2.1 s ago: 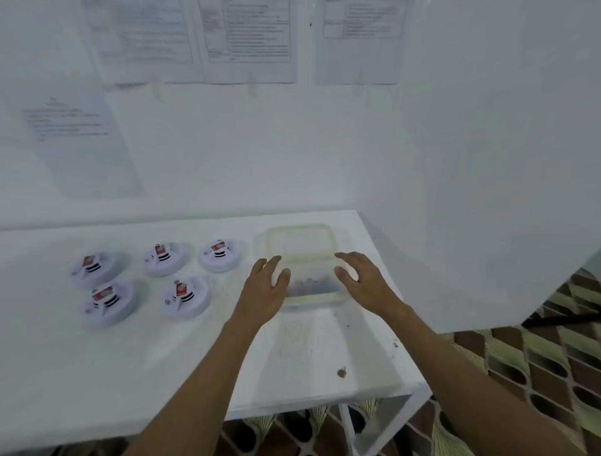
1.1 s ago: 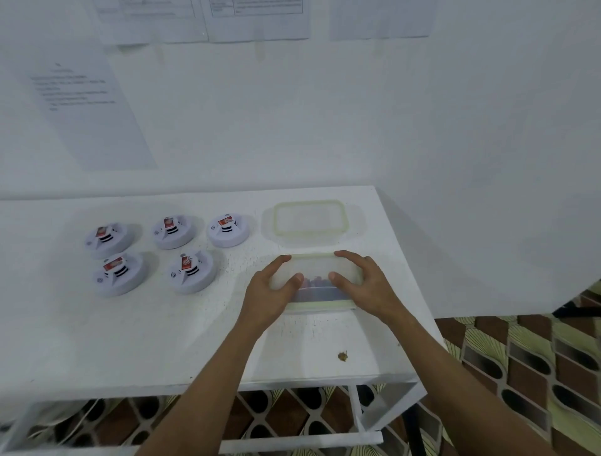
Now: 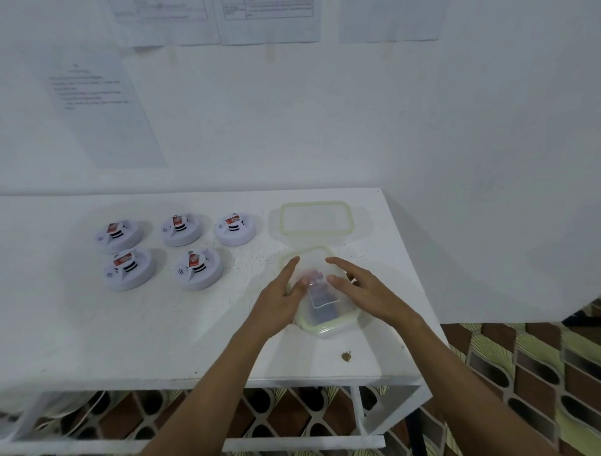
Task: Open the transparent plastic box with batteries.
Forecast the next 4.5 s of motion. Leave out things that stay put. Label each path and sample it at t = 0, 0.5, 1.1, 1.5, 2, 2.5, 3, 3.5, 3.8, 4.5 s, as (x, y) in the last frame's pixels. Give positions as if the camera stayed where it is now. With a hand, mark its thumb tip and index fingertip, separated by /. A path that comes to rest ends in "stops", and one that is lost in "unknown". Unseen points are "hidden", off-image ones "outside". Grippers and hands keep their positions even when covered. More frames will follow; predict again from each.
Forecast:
clear lid with green rim: (319, 289) (320, 287) (321, 286) (322, 285) (325, 277) (322, 217) (316, 217) (316, 179) (314, 188) (315, 190)
left hand: (307, 272)/(297, 252) (312, 273)/(303, 253) (310, 270)/(302, 254) (316, 266)/(308, 248) (319, 271)/(284, 249) (311, 215)/(283, 193) (310, 210)/(287, 195) (310, 174)/(287, 159) (306, 188)/(290, 175) (307, 186)/(295, 178)
right hand: (327, 274)/(323, 257) (325, 273)/(327, 261) (323, 274)/(326, 260) (326, 266)/(325, 251) (351, 268)/(359, 247) (341, 208)/(352, 187) (334, 207)/(338, 198) (332, 174)/(338, 162) (328, 187)/(334, 177) (330, 182)/(334, 173)

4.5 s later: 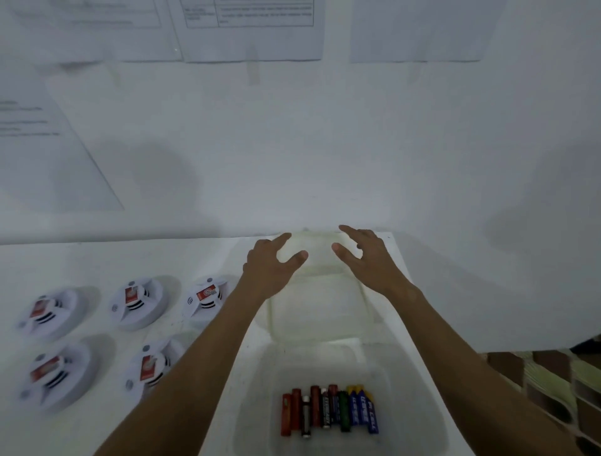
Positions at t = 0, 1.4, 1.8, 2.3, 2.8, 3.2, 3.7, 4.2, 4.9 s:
clear lid with green rim: (319, 305) (322, 297) (316, 308) (315, 307) (313, 306) (313, 306) (319, 307) (322, 300) (310, 242)
clear plastic box: (319, 313) (323, 306) (317, 316) (316, 314) (315, 314) (314, 313) (319, 314) (322, 309) (313, 301)
left hand: (305, 250)/(288, 233) (314, 287)/(299, 241) (303, 289)/(292, 267) (311, 294)/(297, 267) (310, 299)/(296, 269) (303, 288)/(293, 265) (310, 289)/(282, 259) (294, 296)/(265, 263) (297, 240)/(281, 222)
right hand: (335, 245)/(339, 226) (330, 288)/(332, 258) (326, 295)/(331, 268) (320, 287)/(320, 269) (319, 286)/(318, 267) (316, 286)/(316, 265) (331, 286)/(340, 259) (347, 288)/(369, 258) (326, 244)/(333, 224)

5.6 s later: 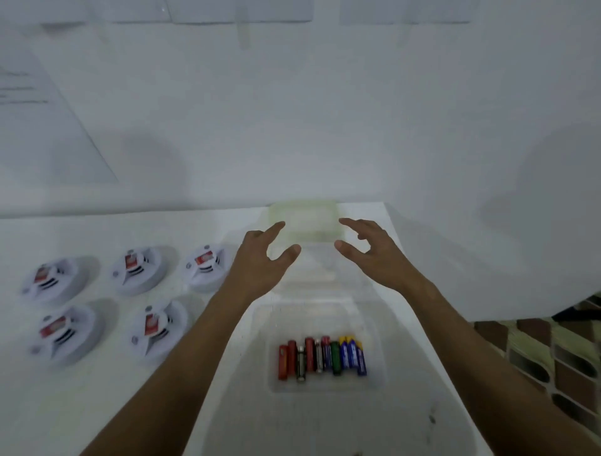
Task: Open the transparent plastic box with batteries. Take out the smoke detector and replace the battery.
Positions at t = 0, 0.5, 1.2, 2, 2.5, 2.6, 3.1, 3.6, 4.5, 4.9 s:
clear plastic box of batteries: (323, 351) (322, 352) (317, 317) (311, 319) stops
white mounting plate: hidden hidden hidden hidden hidden hidden hidden (102, 339) (109, 351) (112, 347)
orange-red battery: (283, 362) (283, 361) (281, 326) stops
red battery: (292, 357) (292, 360) (289, 324) (288, 318) (288, 318) hidden hidden hidden hidden hidden
left hand: (297, 244)/(282, 220) (317, 400)/(272, 324) (314, 355)/(266, 294) (249, 327)/(219, 281) (129, 356)/(128, 313) (126, 364)/(123, 337) (117, 356)/(122, 299) (100, 352)/(119, 302) (115, 372)/(114, 322) (128, 365)/(119, 329)
right hand: (337, 242)/(339, 219) (346, 395)/(361, 320) (335, 351)/(360, 284) (282, 337)/(302, 269) (152, 370)/(166, 316) (146, 375)/(154, 329) (145, 372)/(159, 289) (132, 378)/(140, 295) (131, 392)/(140, 304) (116, 384)/(145, 299)

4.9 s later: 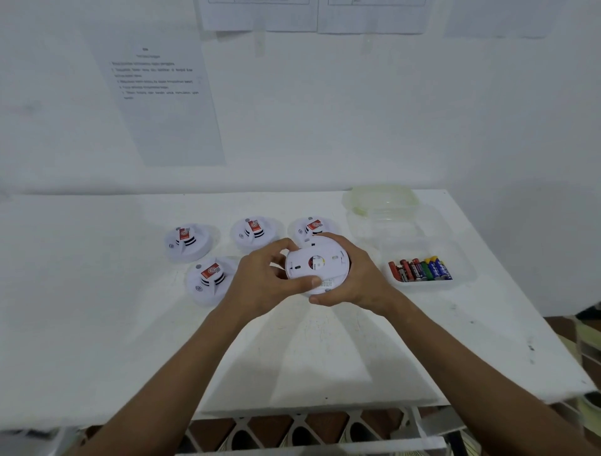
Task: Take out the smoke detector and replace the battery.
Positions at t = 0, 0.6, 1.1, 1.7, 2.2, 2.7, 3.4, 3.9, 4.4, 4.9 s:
white round smoke detector: (317, 264) (367, 250) (402, 240) (381, 244) (391, 238) (403, 243) (405, 249) (418, 252) (437, 239) (448, 223)
white mounting plate: (316, 262) (355, 250) (386, 242) (368, 245) (356, 233) (326, 284) (334, 290) stops
green battery: hidden hidden hidden hidden hidden (391, 244) (393, 252) (408, 256) (435, 240) (422, 196)
red battery: hidden hidden hidden hidden (382, 245) (396, 242) (398, 250) (412, 254) (432, 238) (442, 221)
left hand: (319, 281)/(303, 257) (375, 272)/(354, 240) (409, 260)/(385, 227) (390, 266)/(364, 235) (378, 252)/(352, 231) (346, 298)/(320, 289) (401, 263)/(394, 236) (414, 270)/(403, 246) (441, 247)/(432, 236) (410, 196)/(407, 194)
right hand: (309, 295)/(313, 239) (371, 284)/(362, 228) (407, 268)/(395, 219) (385, 270)/(377, 223) (389, 267)/(385, 217) (412, 275)/(398, 219) (413, 281)/(397, 225) (429, 282)/(407, 230) (447, 269)/(432, 218) (452, 253)/(444, 204)

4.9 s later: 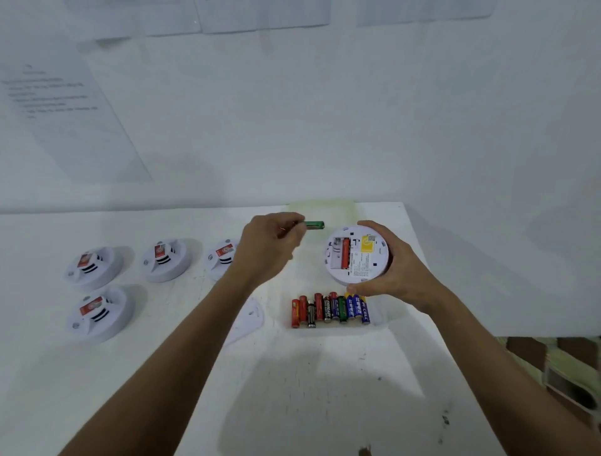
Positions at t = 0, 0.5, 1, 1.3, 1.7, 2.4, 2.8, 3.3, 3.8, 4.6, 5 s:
white round smoke detector: (357, 255) (358, 252) (360, 252) (354, 251) (344, 250) (337, 257) (339, 250) (362, 247) (361, 247) (361, 273) (369, 278)
green battery: (313, 225) (299, 252) (298, 260) stops
red battery: (346, 253) (347, 249) (348, 248) (344, 248) (332, 248) (325, 251) (322, 244) (298, 237) (306, 259) stops
left hand: (301, 224)/(304, 221) (300, 243)/(305, 240) (297, 245)/(303, 243) (315, 230)/(316, 222) (330, 250)/(334, 230) (331, 260)/(323, 241) (330, 236)/(314, 232) (303, 233)/(297, 226) (313, 252)/(307, 247) (302, 308)/(302, 290) (296, 313)/(295, 299)
right hand: (351, 294)/(352, 231) (354, 290)/(354, 230) (355, 290)/(356, 230) (350, 288)/(351, 227) (340, 289)/(339, 223) (336, 290)/(332, 231) (337, 284)/(337, 226) (357, 283)/(361, 225) (356, 283)/(362, 226) (357, 316)/(361, 248) (363, 320)/(367, 252)

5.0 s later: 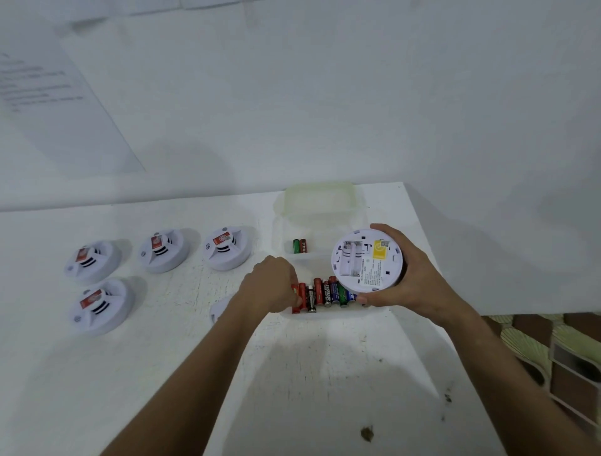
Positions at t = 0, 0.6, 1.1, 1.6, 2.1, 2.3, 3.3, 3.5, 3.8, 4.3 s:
white round smoke detector: (367, 260) (354, 262) (349, 258) (349, 260) (349, 256) (355, 253) (360, 262) (346, 262) (313, 269) (282, 271)
orange-red battery: (295, 298) (311, 242) (325, 255) (324, 258) (328, 253) (332, 252) (338, 260) (323, 261) (290, 276) (260, 278)
red battery: (302, 296) (302, 296) (302, 296) (302, 296) (302, 296) (302, 296) (299, 280) (292, 245) (298, 262) (273, 272)
left hand: (296, 299)/(294, 286) (308, 232)/(308, 228) (325, 272)/(322, 261) (336, 272)/(310, 234) (335, 268)/(315, 232) (330, 254)/(315, 231) (304, 272)/(299, 268) (294, 237)/(291, 225) (301, 251)/(297, 241) (272, 311)/(269, 253)
right hand: (362, 304)/(365, 235) (352, 305)/(352, 235) (342, 298)/(346, 231) (345, 300)/(343, 233) (349, 298)/(344, 229) (354, 295)/(349, 229) (358, 305)/(356, 234) (345, 304)/(340, 233) (314, 312)/(306, 238) (289, 313)/(274, 242)

